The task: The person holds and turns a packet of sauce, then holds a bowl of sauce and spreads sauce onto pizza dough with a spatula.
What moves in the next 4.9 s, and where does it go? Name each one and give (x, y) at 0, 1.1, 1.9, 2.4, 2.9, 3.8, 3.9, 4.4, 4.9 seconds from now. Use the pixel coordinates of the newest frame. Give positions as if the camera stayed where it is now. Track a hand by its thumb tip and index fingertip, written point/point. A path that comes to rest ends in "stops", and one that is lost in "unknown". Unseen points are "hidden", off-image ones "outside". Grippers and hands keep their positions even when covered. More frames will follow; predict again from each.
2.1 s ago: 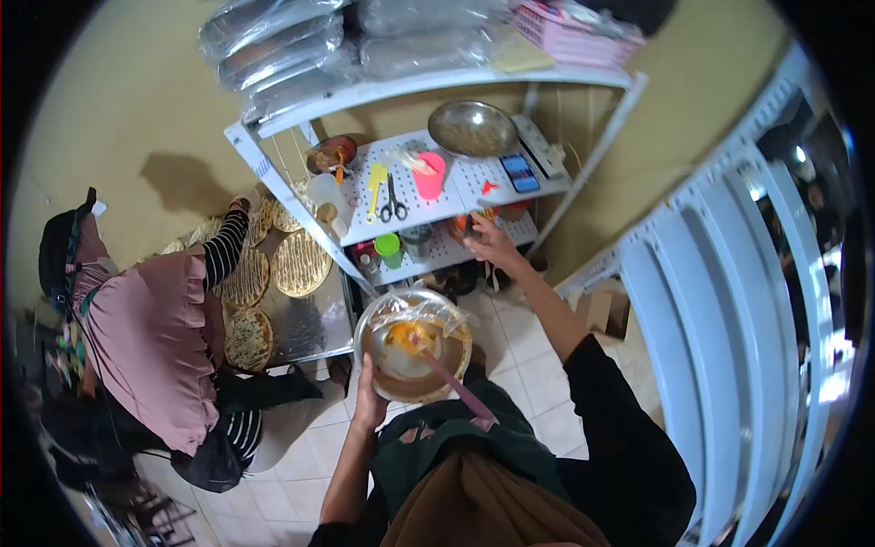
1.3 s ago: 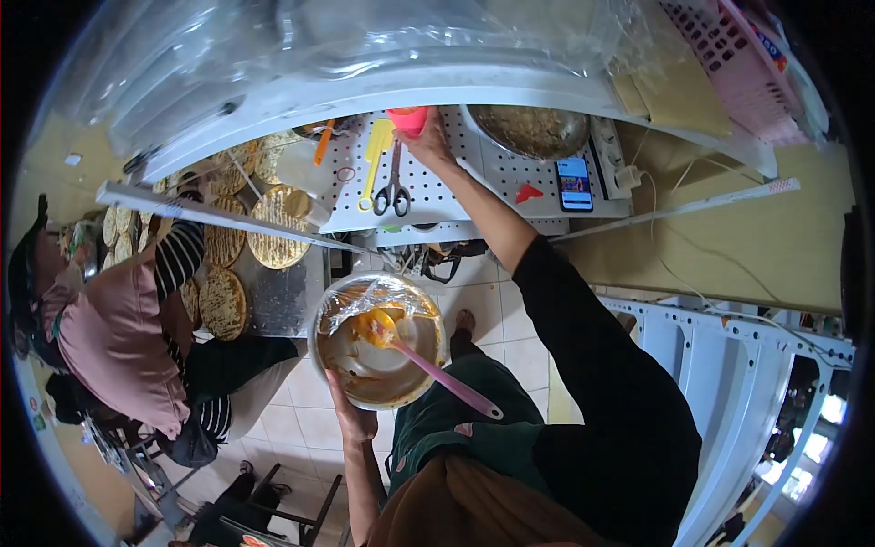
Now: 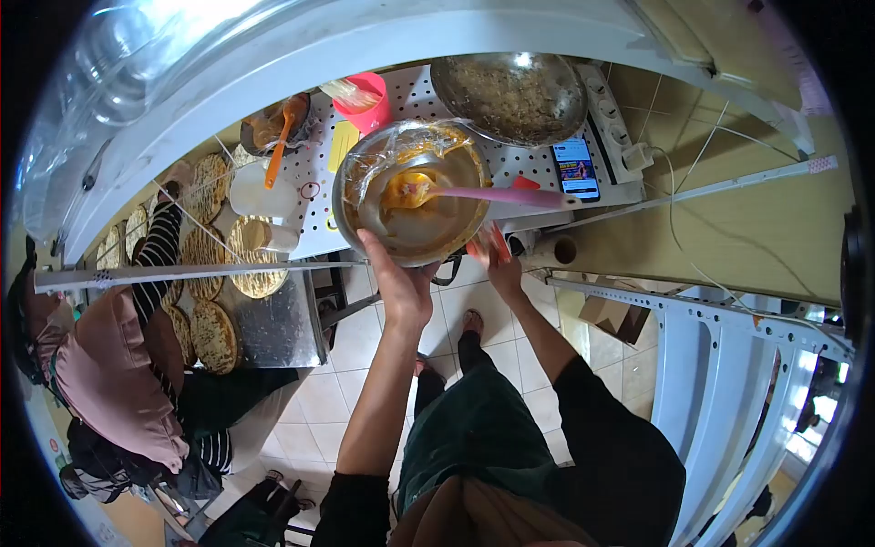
steel sauce bowl with pink spatula: (412, 191) (392, 189) stops
orange spaghetti sauce pouch: (489, 245) (560, 318) (471, 233) (460, 213) (443, 221) (447, 208) (447, 203) (461, 205) (467, 204)
left hand: (361, 236)/(386, 216) (485, 367)/(534, 341) (453, 329)/(493, 299) (454, 299)/(490, 280) (457, 291)/(499, 275) (477, 275)/(505, 257) (469, 268)/(499, 252) (455, 262)/(491, 238) (443, 234)/(477, 214)
right hand: (488, 246)/(490, 248) (585, 317)/(580, 284) (433, 151)/(442, 153) (415, 128)/(431, 134) (540, 259)/(539, 225) (506, 268)/(515, 269) (505, 274)/(517, 288) (516, 267)/(528, 300) (523, 270)/(531, 291)

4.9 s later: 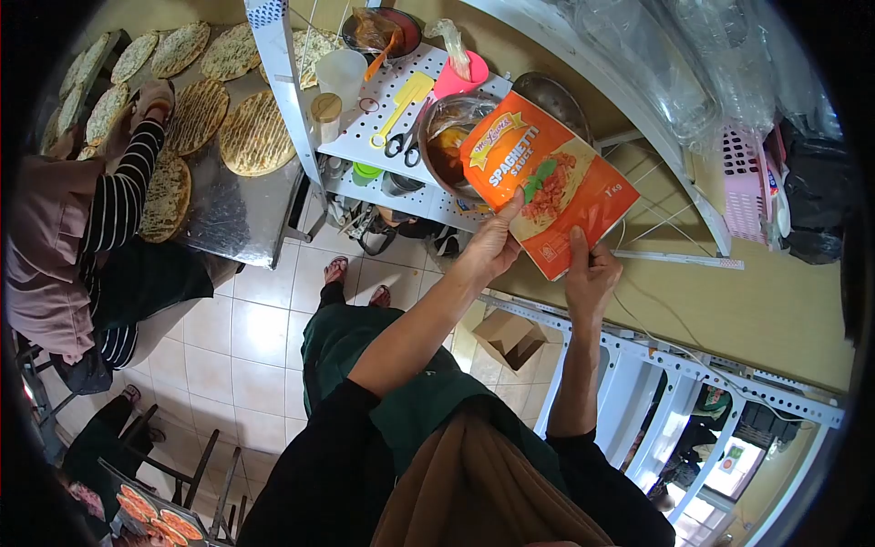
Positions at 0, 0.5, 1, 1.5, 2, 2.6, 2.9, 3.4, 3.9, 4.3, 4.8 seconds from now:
orange spaghetti sauce pouch: (547, 181) (563, 188) (574, 190) (561, 168) (555, 166) (551, 166) (548, 167) (539, 174) (541, 173) (542, 173) (548, 185)
left hand: (518, 190)/(529, 191) (509, 176)/(515, 175) (499, 164)/(507, 167) (562, 226)/(566, 222) (562, 225)/(565, 221) (559, 227)/(560, 231) (559, 224)/(558, 230) (551, 220)/(552, 226) (550, 212)/(556, 208) (537, 198)/(546, 197) (512, 181)/(524, 181)
right hand: (577, 227)/(566, 244) (593, 237)/(582, 257) (604, 246)/(593, 252) (588, 228)/(578, 232) (576, 219)/(568, 222) (580, 213)/(578, 205) (593, 197)/(590, 192) (590, 188)/(583, 200) (564, 210)/(554, 227) (556, 219)/(552, 239) (570, 233)/(564, 248)

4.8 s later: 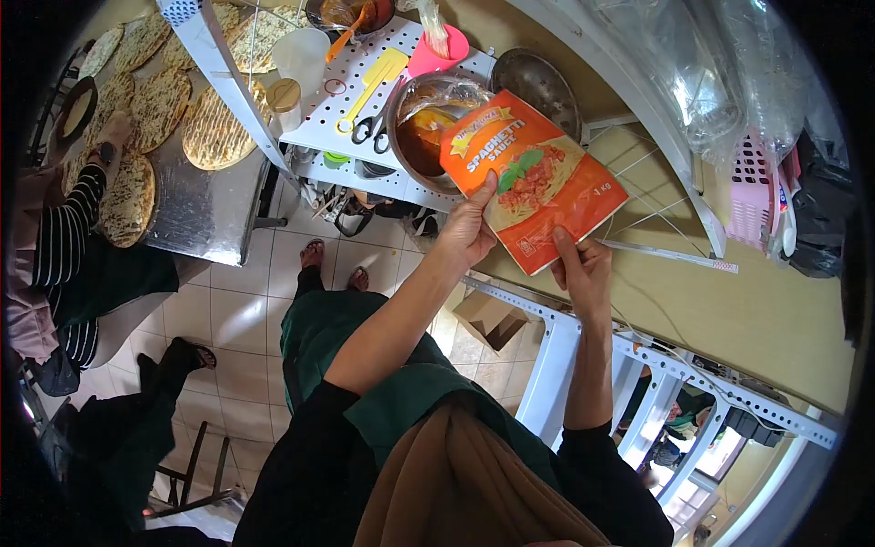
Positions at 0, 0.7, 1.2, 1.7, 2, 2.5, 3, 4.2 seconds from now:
orange spaghetti sauce pouch: (532, 179) (539, 174) (543, 171) (528, 173) (516, 197) (500, 207) stops
left hand: (491, 174)/(505, 172) (512, 196)/(522, 195) (484, 166)/(492, 167) (508, 177)/(527, 183) (478, 163)/(491, 171) (458, 156)/(477, 169) (475, 189)/(490, 199) (456, 151)/(470, 157)
right hand: (555, 235)/(548, 250) (543, 216)/(539, 209) (552, 227)/(548, 219) (535, 225)/(538, 212) (516, 241)/(514, 233) (495, 262)/(495, 254) (481, 253)/(479, 251) (522, 245)/(518, 245)

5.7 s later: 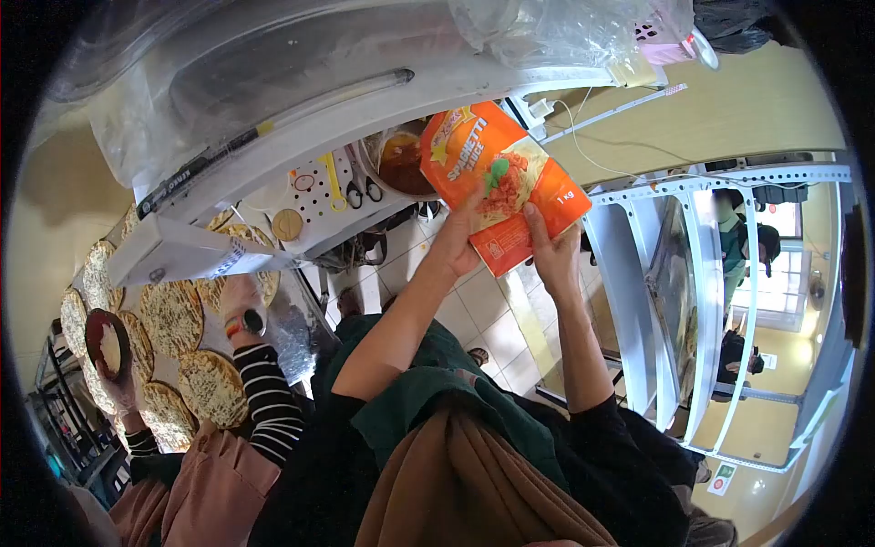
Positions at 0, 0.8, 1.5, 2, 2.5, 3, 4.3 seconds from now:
orange spaghetti sauce pouch: (503, 182) (490, 184) (472, 182) (471, 189) (468, 202) (464, 192) (466, 190)
left hand: (481, 185)/(495, 180) (523, 288)/(533, 251) (508, 229)/(496, 222) (520, 232)/(511, 226) (526, 241)/(514, 238) (513, 234)/(506, 231) (519, 232)/(522, 230)
right hand: (532, 207)/(530, 199) (550, 189)/(541, 200) (520, 229)/(503, 240) (506, 204)/(497, 202) (479, 147)/(473, 152) (499, 229)/(471, 209) (516, 201)/(502, 207)

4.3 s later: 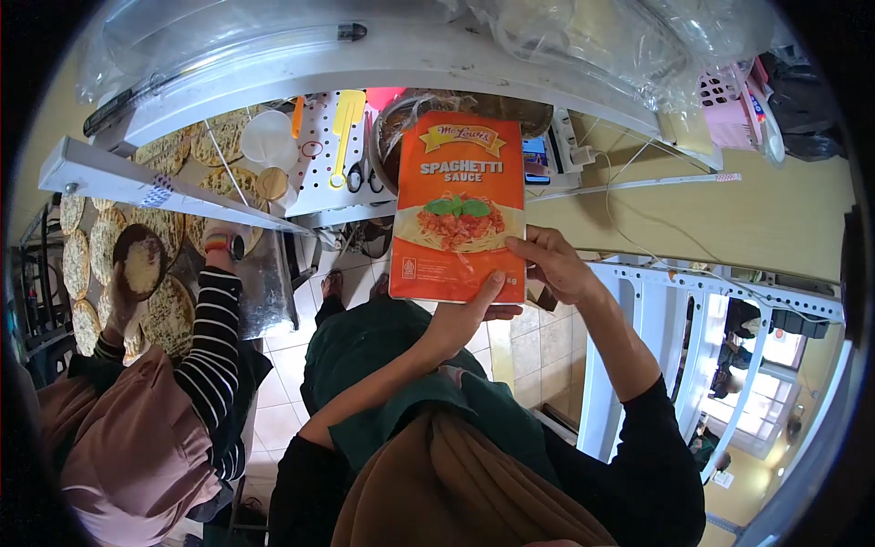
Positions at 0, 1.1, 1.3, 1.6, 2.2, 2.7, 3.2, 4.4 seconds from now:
orange spaghetti sauce pouch: (459, 209) (490, 200) (474, 203) (464, 201) (460, 216) (465, 220) (449, 219) (454, 218)
left hand: (499, 274)/(507, 273) (483, 199)/(490, 195) (475, 194)/(484, 193) (459, 199)/(502, 206) (484, 234)/(489, 225) (479, 242)/(485, 237) (464, 241)/(468, 244) (423, 183)/(433, 187)
right hand: (509, 239)/(494, 240) (536, 243)/(531, 236) (528, 248)/(522, 237) (525, 263)/(514, 219) (505, 311)/(505, 235) (473, 234)/(467, 235) (448, 211)/(442, 219) (453, 205)/(449, 209)

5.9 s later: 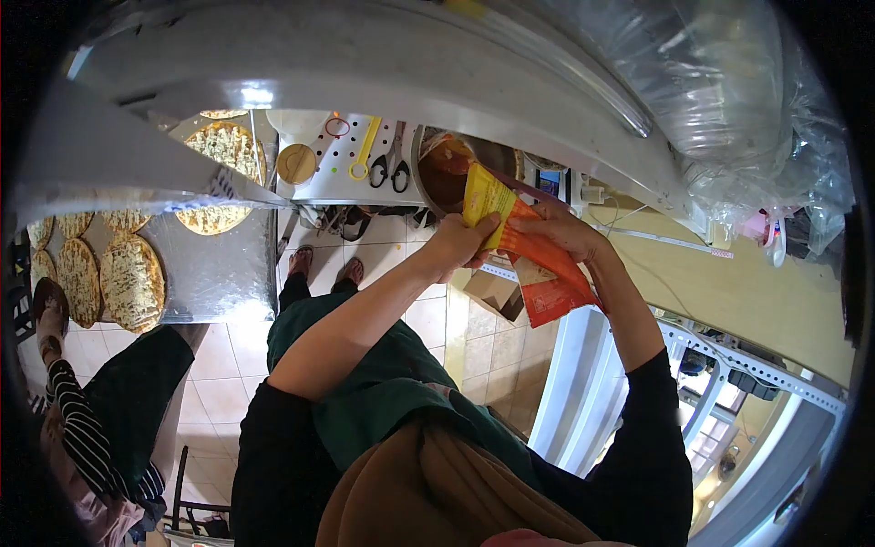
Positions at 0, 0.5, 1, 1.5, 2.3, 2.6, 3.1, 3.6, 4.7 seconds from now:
orange spaghetti sauce pouch: (526, 243) (503, 252) (449, 251) (458, 264) (460, 270) (459, 263) (503, 252) (518, 248) (488, 253)
left hand: (503, 220)/(498, 234) (496, 232)/(490, 243) (447, 223)/(439, 222) (475, 237)/(456, 228) (480, 249)/(462, 239) (467, 236)/(443, 229) (488, 280)/(484, 257) (486, 267)/(474, 248) (488, 316)/(474, 301)
right hand: (512, 224)/(505, 230) (511, 223)/(492, 231) (471, 222)/(445, 216) (486, 213)/(462, 206) (479, 188)/(459, 186) (491, 220)/(461, 221) (517, 241)/(484, 237) (533, 267)/(510, 246) (524, 225)/(512, 210)

